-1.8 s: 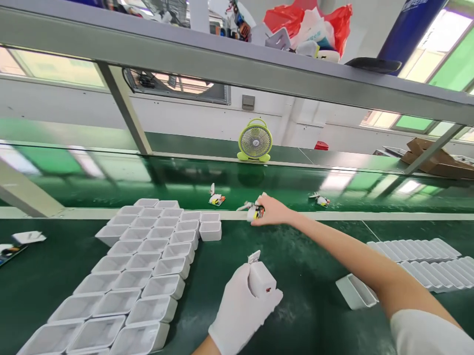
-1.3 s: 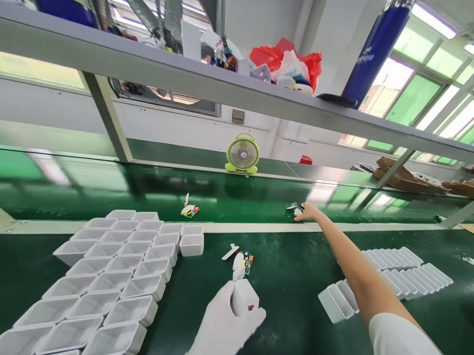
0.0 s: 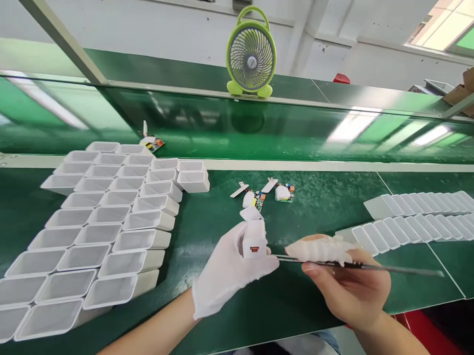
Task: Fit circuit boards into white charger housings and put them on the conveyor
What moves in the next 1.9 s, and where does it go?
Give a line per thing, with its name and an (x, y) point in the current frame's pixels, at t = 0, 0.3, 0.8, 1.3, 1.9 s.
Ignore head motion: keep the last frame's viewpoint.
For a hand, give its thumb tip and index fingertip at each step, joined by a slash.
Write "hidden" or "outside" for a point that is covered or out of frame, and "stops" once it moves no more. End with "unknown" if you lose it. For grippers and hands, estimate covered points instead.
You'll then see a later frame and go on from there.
metal tweezers: (355, 265) (359, 272) (357, 264) (335, 271) (315, 278)
left hand: (275, 259)/(253, 248) (279, 254)/(271, 247) (284, 266)/(274, 246) (278, 258)/(258, 257) (274, 252)/(254, 249)

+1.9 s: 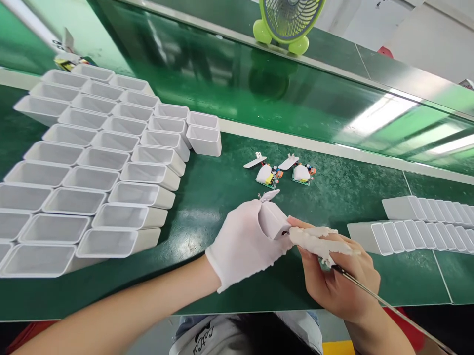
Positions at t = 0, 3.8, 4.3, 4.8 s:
metal tweezers: (348, 275) (405, 286) (373, 287) (346, 287)
left hand: (291, 235)/(268, 228) (295, 235)/(273, 223) (285, 210)/(264, 226) unknown
right hand: (303, 245)/(293, 245) (319, 247)/(323, 255) unknown

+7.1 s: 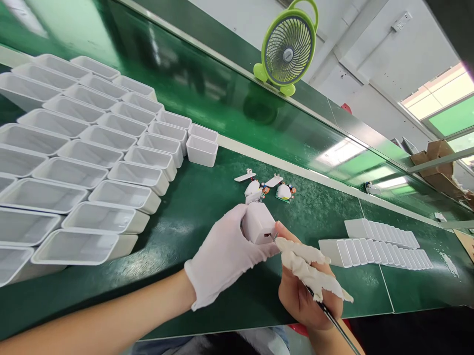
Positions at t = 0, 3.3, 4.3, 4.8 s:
white charger housing with plug cap: (260, 224) (264, 219) (285, 263) (330, 204)
metal tweezers: (323, 307) (346, 230) (347, 207) (348, 198)
left hand: (284, 242)/(259, 228) (280, 245)/(264, 234) (275, 286)/(294, 238) (238, 191)/(236, 165)
right hand: (279, 261)/(275, 259) (314, 217)/(302, 216) unknown

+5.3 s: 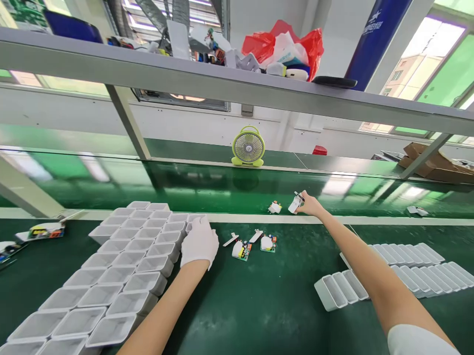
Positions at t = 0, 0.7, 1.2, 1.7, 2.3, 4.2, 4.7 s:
white charger housing with plug cap: (296, 204) (289, 241) (280, 216) (275, 202) (264, 205) stops
circuit board with plug cap: (268, 243) (268, 243) (268, 243) (268, 243) (270, 254) hidden hidden
white charger housing: (194, 232) (194, 232) (194, 232) (223, 245) (252, 290) (251, 312) (251, 311)
metal tweezers: (300, 196) hidden hidden hidden (268, 259) hidden hidden
left hand: (211, 230)/(208, 223) (244, 256)/(238, 234) (216, 241)/(212, 225) (230, 258)/(230, 265) (254, 304)/(252, 282) (255, 323)/(264, 276) (253, 320)/(263, 279)
right hand: (292, 199)/(295, 195) (280, 248)/(297, 239) (276, 223)/(286, 212) (270, 211)/(273, 204) (280, 269)/(270, 252) unknown

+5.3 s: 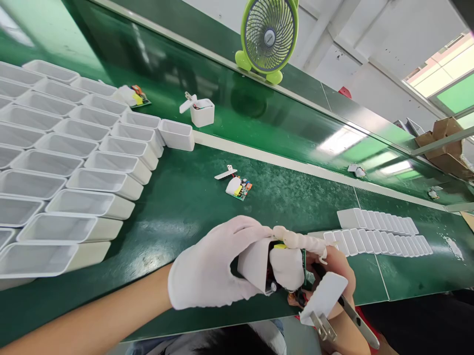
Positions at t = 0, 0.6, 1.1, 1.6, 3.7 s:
circuit board with plug cap: (287, 268) (274, 269) hidden hidden hidden
white charger housing: (255, 264) (259, 269) (249, 233) (245, 227) (266, 138)
white charger housing: (177, 135) (177, 135) (177, 135) (177, 135) (194, 129)
circuit board with plug cap: (357, 172) (357, 172) (357, 172) (357, 172) (307, 150)
metal tweezers: (353, 316) (341, 263) (334, 231) (330, 279) hidden
left hand: (259, 272)/(273, 233) (266, 277)/(274, 240) (263, 255)/(254, 235) (261, 243)/(249, 242) (213, 150)/(214, 152)

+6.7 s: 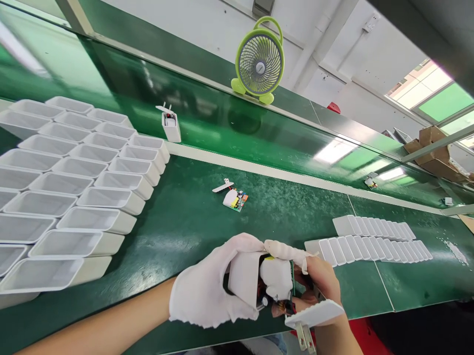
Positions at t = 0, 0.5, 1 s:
circuit board with plug cap: (277, 278) (276, 279) (266, 281)
metal tweezers: (318, 294) (316, 292) (316, 303)
right hand: (272, 297)/(282, 280) (274, 296)/(278, 270) (262, 314)/(274, 273)

